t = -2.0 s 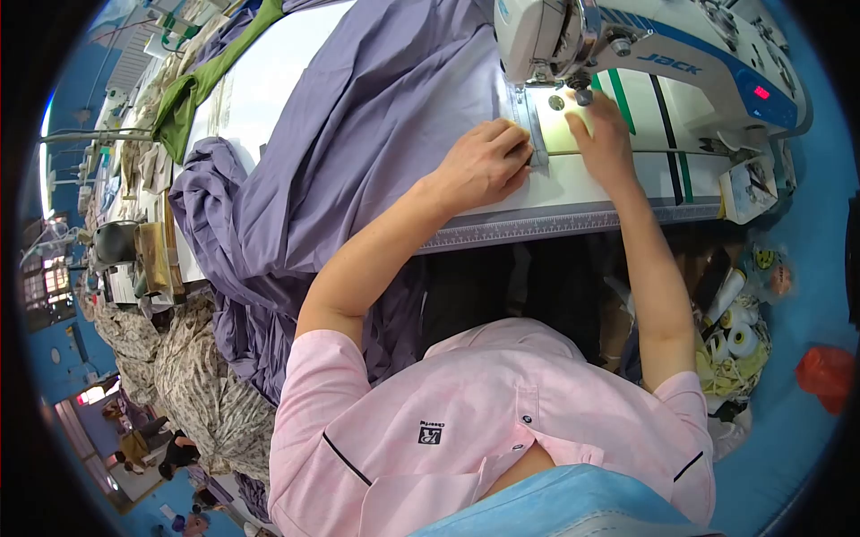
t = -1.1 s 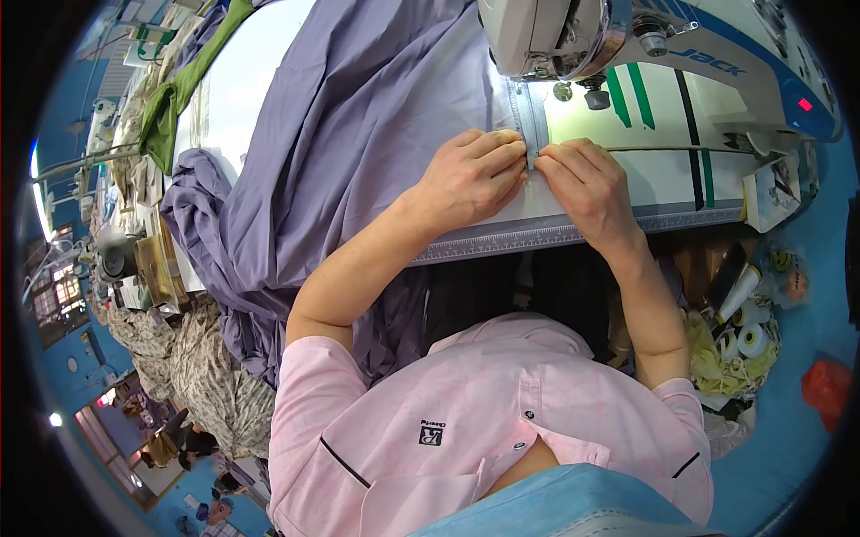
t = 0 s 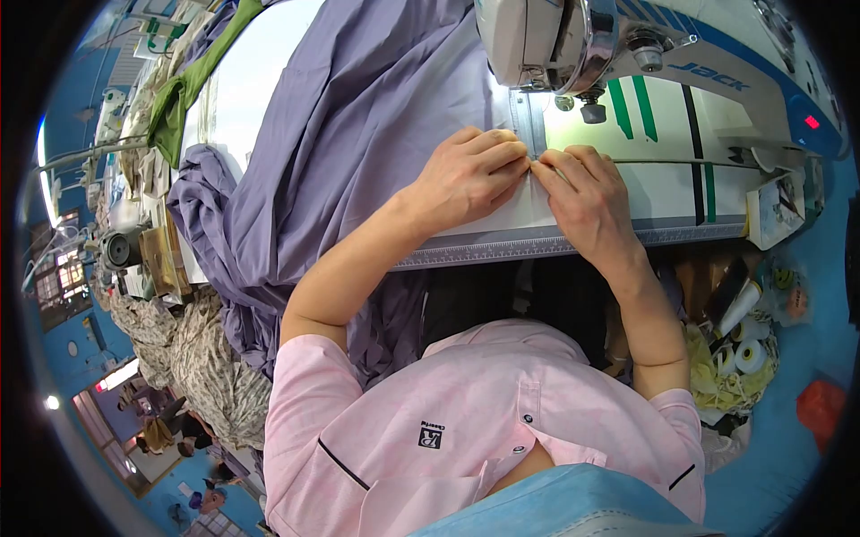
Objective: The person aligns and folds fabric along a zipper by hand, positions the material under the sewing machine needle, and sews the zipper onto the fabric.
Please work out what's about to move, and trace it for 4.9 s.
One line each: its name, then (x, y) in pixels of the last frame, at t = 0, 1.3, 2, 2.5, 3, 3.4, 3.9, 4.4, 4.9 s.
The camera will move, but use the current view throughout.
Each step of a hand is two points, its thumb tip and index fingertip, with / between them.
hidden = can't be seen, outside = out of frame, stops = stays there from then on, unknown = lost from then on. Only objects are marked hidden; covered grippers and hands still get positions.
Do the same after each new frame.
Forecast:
purple fabric with zipper: (376, 134) (301, 188) (313, 227) (305, 253) (307, 241) (330, 280) (349, 319) (344, 316) (386, 380)
left hand: (513, 177)/(525, 165) (366, 163)/(370, 160) (375, 294)/(379, 283) (471, 345)/(483, 342) (423, 92)/(403, 70) (422, 140)/(430, 133) (422, 183)/(434, 176) (452, 202)/(453, 187) (399, 334)/(377, 333)
right hand: (549, 185)/(541, 165) (505, 159)/(503, 132) (423, 79)/(434, 63) (361, 193)/(335, 166) (428, 284)/(396, 269) (472, 323)/(463, 309) (441, 199)/(455, 193) (451, 191)/(458, 165) outside

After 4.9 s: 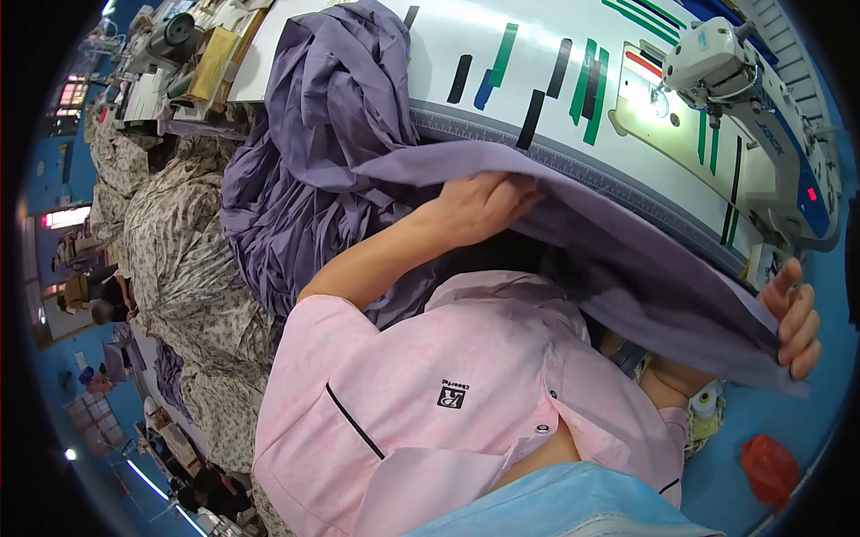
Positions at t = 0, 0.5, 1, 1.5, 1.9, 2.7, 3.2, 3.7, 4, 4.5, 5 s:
purple fabric with zipper: (551, 208) (500, 221) (540, 251) (558, 202) (551, 178) (497, 238) (480, 179) (474, 165) (469, 155) (507, 177) (511, 177)
left hand: (533, 196)/(528, 179) (384, 152)/(394, 127) (596, 161)/(628, 140) (442, 87)/(450, 75) (457, 72)/(466, 63) (293, 155)/(293, 140) (355, 23)/(359, 15) (395, 21)/(381, 20) (392, 13)/(380, 17) (564, 118)/(560, 100) (555, 120)/(561, 97)
right hand: (802, 359)/(784, 379) (786, 420)/(783, 430) (668, 303)/(659, 279) (707, 254)/(703, 249) (692, 212)/(691, 204) (673, 366)/(678, 362) (715, 193)/(712, 184) (691, 184)/(688, 187) (700, 185)/(698, 183) (594, 165)/(596, 155) (593, 165)/(596, 156)

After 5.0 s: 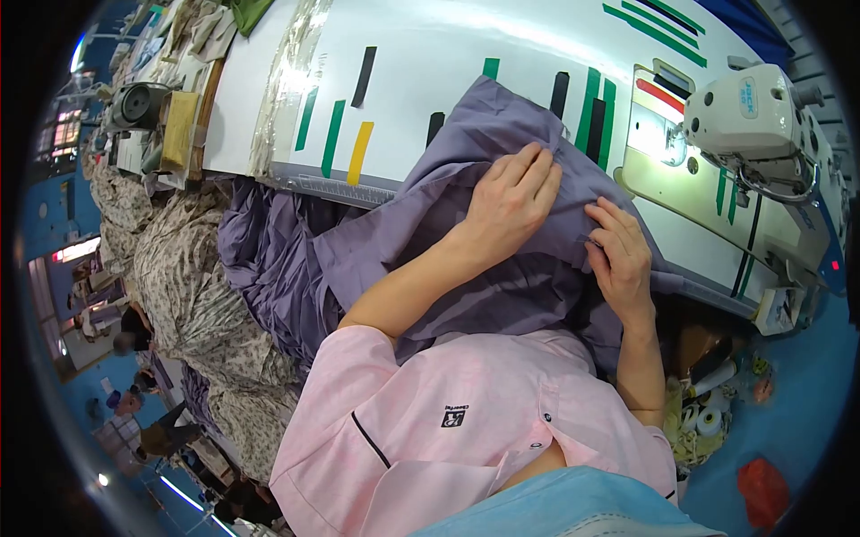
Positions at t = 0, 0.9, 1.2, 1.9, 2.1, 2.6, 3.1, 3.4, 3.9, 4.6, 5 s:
purple fabric with zipper: (497, 268) (502, 247) (497, 227) (565, 185) (568, 180) (562, 185) (561, 188) (556, 181) (553, 186) (551, 196) (549, 202)
left hand: (548, 191)/(555, 165) (498, 161)/(506, 149) (475, 110)/(479, 104) (638, 63)/(643, 62) (640, 70)/(645, 69) (631, 147)/(642, 143) (620, 150)/(641, 144) (617, 141)/(636, 135) (615, 138)/(637, 133) (611, 159)/(633, 148) (613, 170)/(636, 151)
right hand: (591, 242)/(595, 235) (591, 243)/(596, 237) (595, 238)/(600, 232) (627, 238)/(637, 233) stops

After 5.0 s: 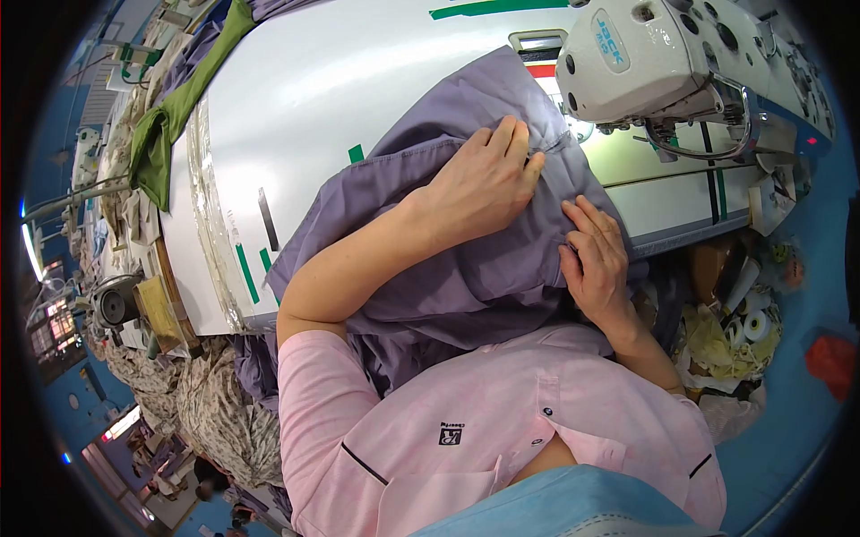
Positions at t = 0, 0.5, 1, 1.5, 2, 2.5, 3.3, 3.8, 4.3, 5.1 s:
purple fabric with zipper: (470, 255) (473, 256) (473, 258) (453, 281) (447, 281) (445, 270) (518, 377) (543, 399) (552, 399) (556, 420)
left hand: (519, 187)/(533, 153) (523, 198)/(548, 166) (527, 207)/(553, 167) (540, 243)/(555, 165) (540, 244)/(553, 166) (545, 198)/(552, 145) (517, 320)/(527, 308) (558, 370)/(561, 361) (560, 367)/(554, 361) (528, 400)/(552, 412)

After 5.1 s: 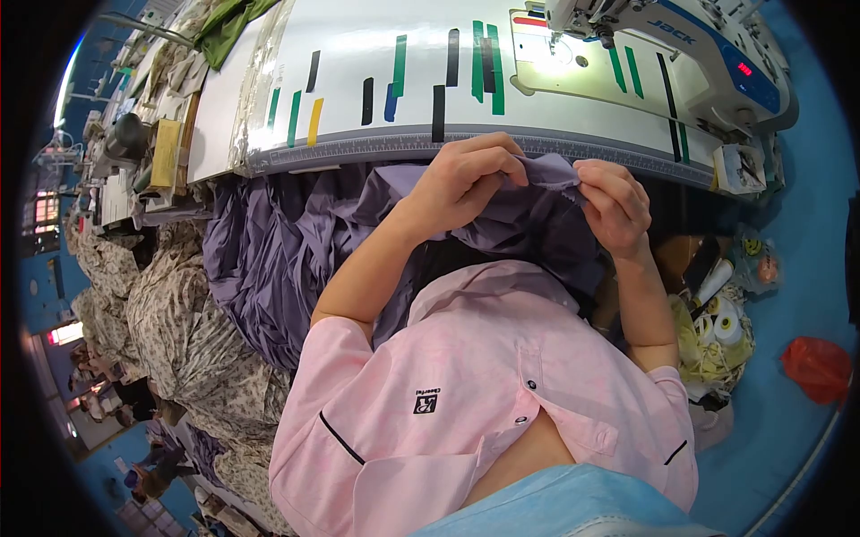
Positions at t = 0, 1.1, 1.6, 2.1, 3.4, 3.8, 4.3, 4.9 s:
purple fabric with zipper: (517, 215) (526, 224) (512, 219) (497, 208) (501, 175) (512, 166) (508, 162) (510, 159)
left hand: (491, 176)/(514, 178) (508, 181)/(513, 173) (523, 164)/(516, 159) (487, 129)/(483, 133) (530, 67)/(532, 60) (532, 94)/(548, 86) (528, 98)/(548, 89) (531, 84)/(539, 76)
right hand: (577, 178)/(582, 178) (560, 160)/(557, 158) (559, 153)/(556, 148) (598, 146)/(592, 139) (550, 105)/(556, 88) (554, 113)/(560, 90) stops

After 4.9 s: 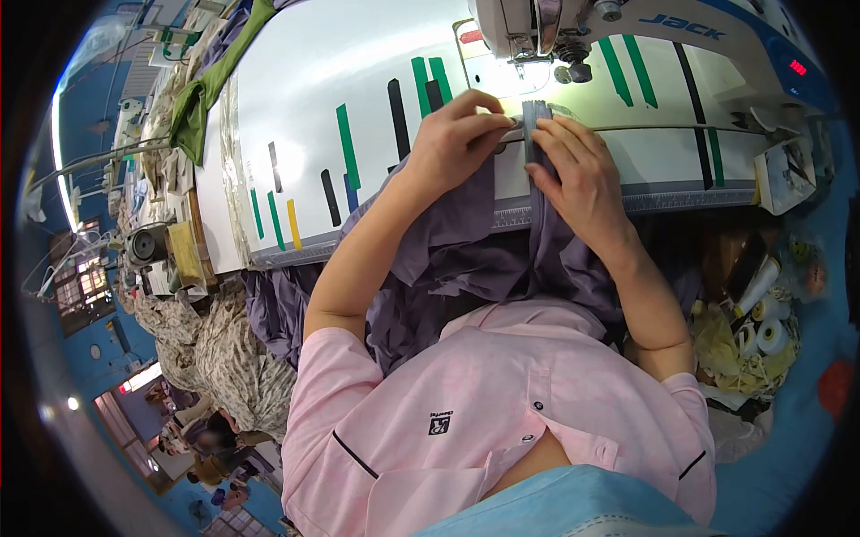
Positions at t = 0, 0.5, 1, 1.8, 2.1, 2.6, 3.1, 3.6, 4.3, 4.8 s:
left hand: (498, 137)/(506, 123) (498, 127)/(502, 121) (496, 124)/(495, 118) (510, 132)/(504, 126) (494, 126)/(491, 116) (498, 144)/(514, 128) (494, 141)/(510, 126) (497, 143)/(519, 122) (502, 108)/(521, 92) (506, 103)/(519, 88)
right hand: (536, 164)/(538, 132) (521, 149)/(523, 114) (536, 141)/(539, 131) (527, 141)/(530, 123) (527, 142)/(532, 126) (525, 169)/(528, 139) unknown

